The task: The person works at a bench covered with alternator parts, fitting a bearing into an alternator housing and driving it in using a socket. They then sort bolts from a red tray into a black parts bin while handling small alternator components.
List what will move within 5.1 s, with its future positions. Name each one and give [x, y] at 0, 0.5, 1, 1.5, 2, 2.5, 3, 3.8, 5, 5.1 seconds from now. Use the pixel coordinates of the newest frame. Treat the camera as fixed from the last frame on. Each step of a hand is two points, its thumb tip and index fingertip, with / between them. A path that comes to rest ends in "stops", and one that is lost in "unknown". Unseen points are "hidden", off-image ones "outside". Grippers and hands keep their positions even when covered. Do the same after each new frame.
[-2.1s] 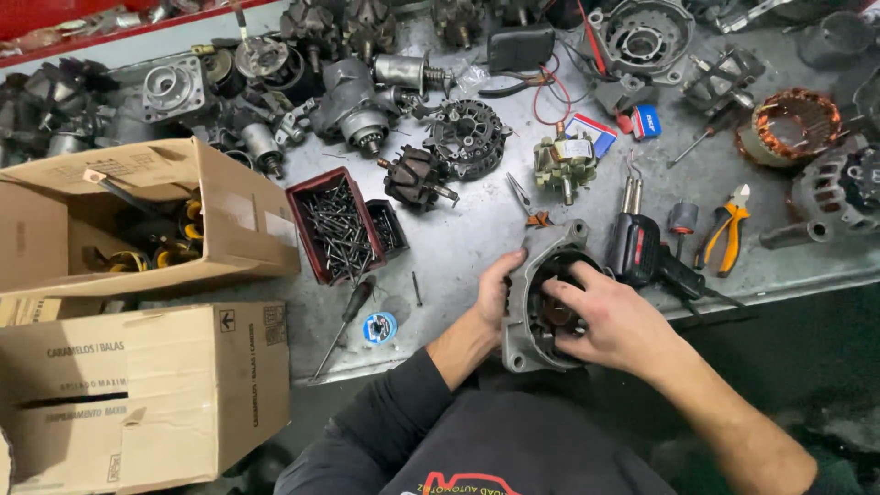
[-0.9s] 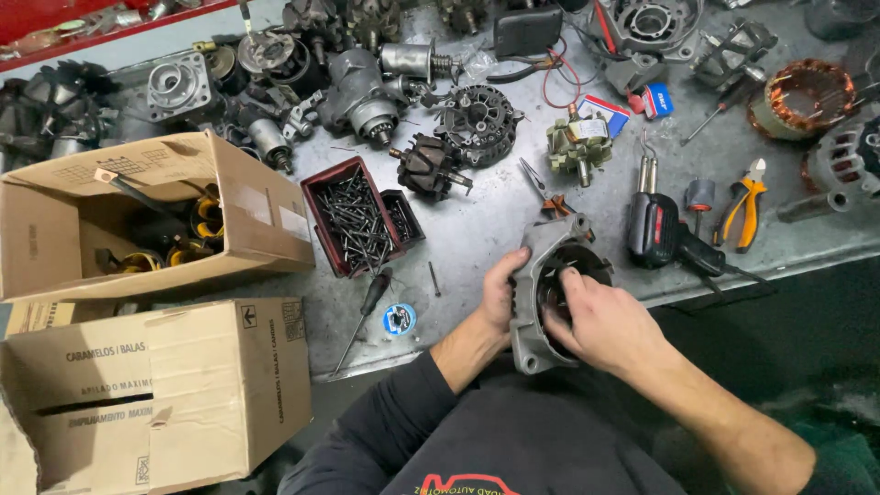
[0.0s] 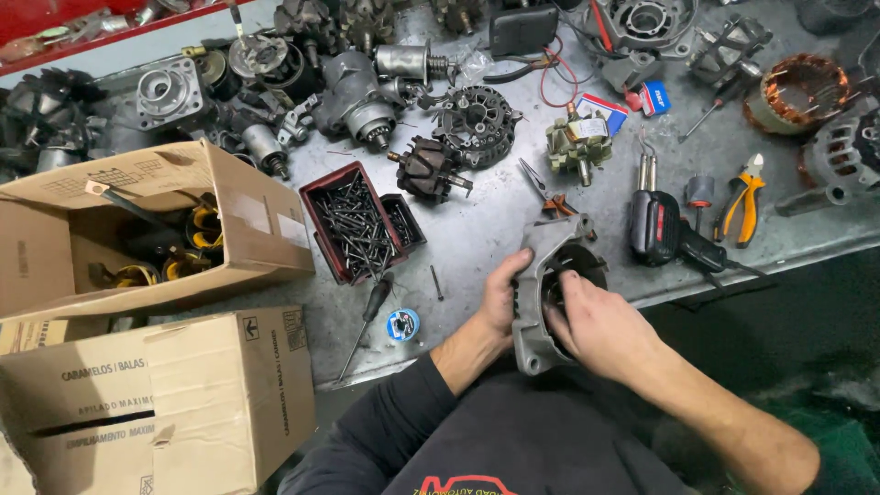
gray aluminum alternator housing: [555, 296] [554, 291] [550, 287] [558, 288] [582, 282] [651, 264] [693, 257] [552, 300] [577, 328] [578, 333]
bearing with red-brown seal: [560, 307] [558, 294] [558, 291] hidden hidden hidden hidden [553, 297] [572, 330] [576, 335]
long steel socket tube: [810, 201] [810, 201] [810, 201] [810, 201] [810, 201] [810, 201] [810, 201] [781, 208] [619, 320] [637, 312]
left hand: [525, 253]/[564, 257] [526, 254]/[552, 228] [521, 250]/[550, 234] [543, 261]/[554, 233] [573, 256]/[576, 225] [623, 236]/[624, 210] [682, 238]/[655, 197] [479, 271]/[521, 253] [516, 274]/[565, 269] [519, 281]/[569, 277]
right hand: [550, 314]/[565, 284] [546, 301]/[582, 296] [543, 296]/[574, 291] [560, 281]/[576, 295] [590, 282]/[595, 280] [641, 259]/[663, 259] [678, 267]/[680, 266] [777, 207]/[816, 206] [638, 339]/[655, 312] [639, 339]/[657, 311]

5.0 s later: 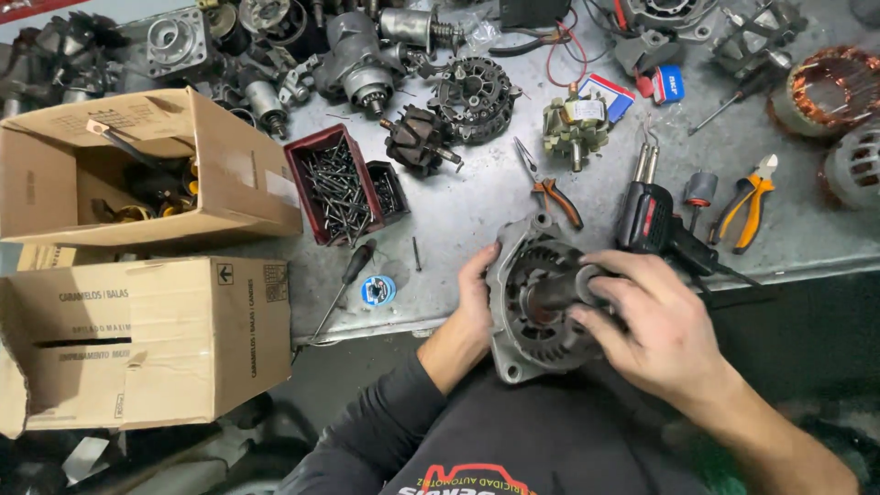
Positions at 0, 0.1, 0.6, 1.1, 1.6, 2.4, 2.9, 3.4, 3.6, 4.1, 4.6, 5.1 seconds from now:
gray aluminum alternator housing: [545, 301] [546, 306] [545, 319] [552, 303] [556, 301] [556, 322] [565, 308] [560, 294] [558, 294] [565, 290] [566, 283] [570, 289]
bearing with red-brown seal: [539, 302] [543, 307] [542, 321] [551, 303] [552, 301] [556, 325] [567, 315] [552, 298] [552, 297] [562, 297] [560, 290] [569, 296]
long steel socket tube: [568, 290] [587, 284] [610, 290] [568, 315] [616, 296] [600, 322] [635, 335] [587, 296] [570, 299] [612, 265] [642, 250] [598, 253]
left hand: [490, 241]/[541, 241] [493, 248]/[545, 250] [492, 256]/[543, 257] [497, 248]/[545, 248] [501, 242]/[556, 248] [512, 257]/[564, 263] [524, 254]/[584, 262] [511, 238]/[575, 243] [510, 242]/[571, 243] [507, 239]/[568, 238] [503, 231]/[569, 234] [512, 235]/[573, 230]
right hand: [583, 310]/[602, 284] [584, 310]/[604, 283] [611, 313]/[635, 291] [596, 338]/[620, 319] [606, 310]/[631, 289] [618, 343]/[634, 316] [641, 345]/[660, 324] [613, 318]/[620, 293] [613, 305]/[627, 281] [620, 287]/[631, 261] [655, 264]/[669, 243] [610, 259]/[621, 239]

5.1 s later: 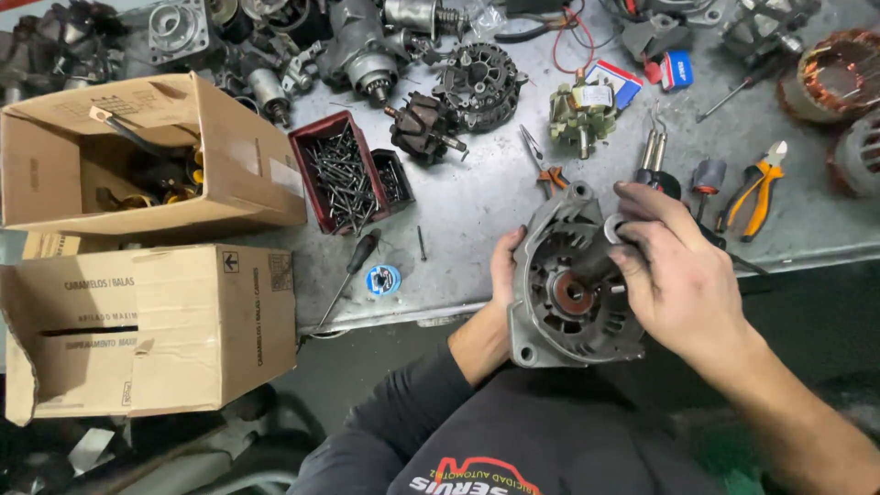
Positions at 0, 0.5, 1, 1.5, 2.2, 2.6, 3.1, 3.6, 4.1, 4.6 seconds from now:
gray aluminum alternator housing: [575, 286] [574, 299] [576, 302] [551, 320] [558, 327] [561, 331] [557, 326] [558, 326] [555, 329] [557, 320]
bearing with red-brown seal: [573, 293] [571, 305] [573, 309] [548, 325] [561, 335] [560, 334] [553, 329] [553, 329] [551, 334] [555, 325]
long steel socket tube: [602, 249] [606, 275] [618, 289] [661, 336] [585, 317] [626, 319] [616, 362] [667, 334] [622, 336] [622, 346]
left hand: [517, 231]/[578, 227] [520, 240]/[579, 239] [533, 242]/[588, 244] [512, 263]/[573, 273] [527, 268]/[578, 282] [527, 263]/[583, 275] [521, 256]/[577, 271] [525, 255]/[583, 271] [528, 256]/[583, 272] [534, 256]/[586, 274]
right hand: [615, 255]/[626, 235] [608, 258]/[632, 235] [606, 289]/[628, 268] [650, 324]/[668, 299] [601, 309]/[611, 294] [614, 308]/[626, 297] [606, 354]/[618, 339] [654, 316]/[664, 304] [609, 314]/[623, 305] [598, 331]/[612, 320]

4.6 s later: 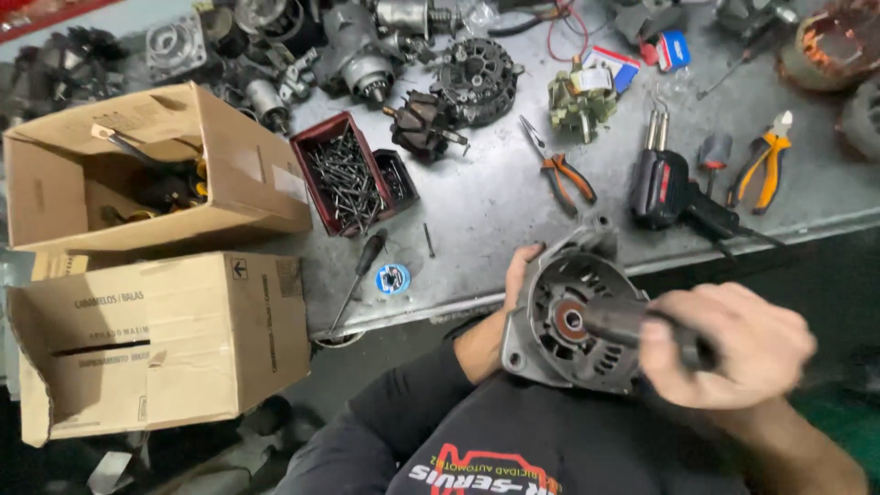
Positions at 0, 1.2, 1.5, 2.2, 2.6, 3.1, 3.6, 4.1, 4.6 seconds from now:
gray aluminum alternator housing: [573, 313] [581, 340] [579, 334] [578, 327] [572, 311] [553, 257] [585, 246] [568, 261] [571, 308]
bearing with red-brown seal: [572, 319] [587, 343] [579, 337] [577, 331] [570, 315] [550, 269] [556, 267] [563, 265] [569, 312]
long steel socket tube: [646, 331] [637, 339] [640, 357] [714, 349] [678, 297] [680, 275] [604, 233] [634, 223] [590, 283]
left hand: [546, 251]/[600, 266] [562, 259]/[617, 276] [557, 263]/[610, 275] [546, 246]/[606, 258] [543, 244]/[600, 254] [515, 197]/[580, 206] [520, 169]/[591, 165] [524, 182]/[590, 183] [546, 234]/[601, 240]
right hand: [621, 318]/[634, 305] [632, 328]/[650, 316] [626, 339]/[640, 328] [696, 326]/[714, 311] [655, 273]/[668, 264] [707, 243]/[719, 236] [606, 217]/[622, 203] [641, 210]/[654, 198] [623, 270]/[631, 257]

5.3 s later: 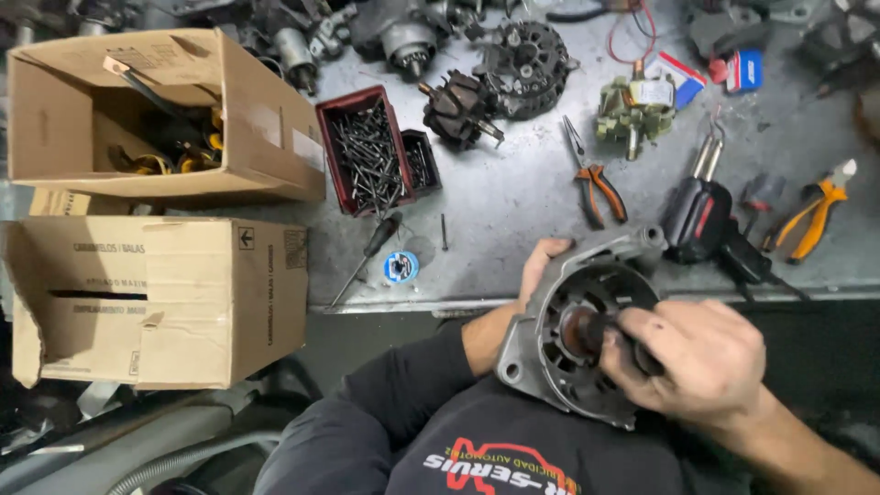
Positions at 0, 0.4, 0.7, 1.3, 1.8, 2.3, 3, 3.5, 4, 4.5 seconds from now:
gray aluminum alternator housing: [579, 330] [579, 330] [588, 338] [585, 326] [589, 340] [581, 345] [578, 348] [581, 321] [587, 337] [589, 322]
long steel socket tube: [616, 340] [650, 360] [620, 350] [678, 336] [618, 341] [603, 350] [596, 359] [617, 354] [613, 331] [610, 326]
left hand: [571, 248]/[624, 266] [568, 245]/[624, 260] [576, 250]/[629, 268] [564, 247]/[621, 262] [568, 253]/[625, 271] [564, 258]/[615, 277] [575, 260]/[624, 288] [566, 256]/[618, 275] stops
right hand: [614, 343]/[630, 330] [625, 341]/[636, 330] [624, 355]/[636, 342] [693, 328]/[700, 311] [665, 325]/[675, 313] [628, 344]/[643, 328] [599, 352]/[615, 344] [622, 352]/[637, 341] [619, 316]/[633, 309] [615, 331]/[630, 322]

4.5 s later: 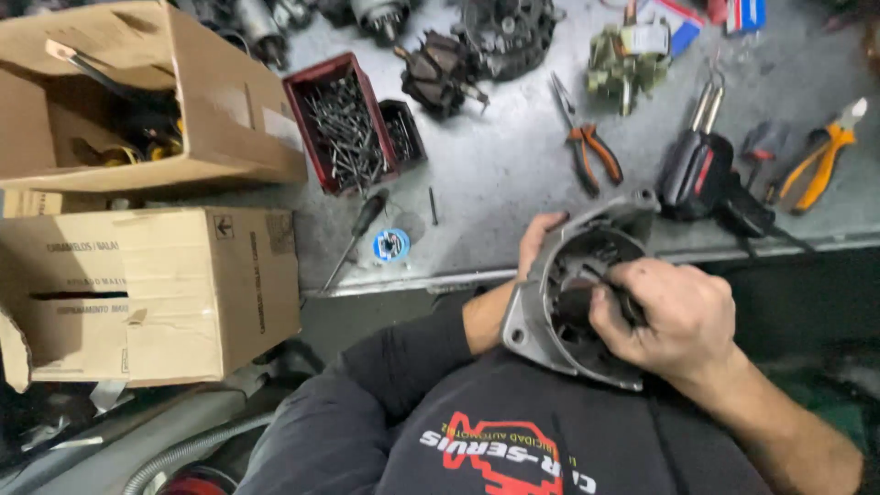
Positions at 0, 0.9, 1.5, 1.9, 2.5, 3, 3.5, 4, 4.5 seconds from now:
gray aluminum alternator housing: [582, 297] [575, 315] [581, 317] [589, 337] [602, 352] [598, 357] [592, 361] [597, 345] [597, 337]
bearing with red-brown seal: [572, 305] [573, 321] [574, 321] [589, 341] [595, 355] [594, 358] [587, 364] [589, 348] [591, 341]
long steel socket tube: [598, 302] [614, 326] [738, 333] [658, 344] [634, 367] [629, 378] [635, 389] [633, 375] [664, 396]
left hand: [563, 234]/[612, 253] [561, 241]/[617, 261] [545, 241]/[619, 257] [561, 263]/[621, 274] [561, 268]/[616, 272] [560, 270]/[618, 274] [548, 273]/[603, 277] [559, 264]/[616, 270] [566, 271]/[625, 282]
right hand: [603, 308]/[618, 297] [623, 312]/[642, 305] [792, 315]/[783, 307] [651, 336]/[663, 326] [645, 350]/[654, 343] [643, 364]/[651, 360] [660, 364]/[665, 356] [646, 349]/[657, 345] [648, 389]/[654, 370]

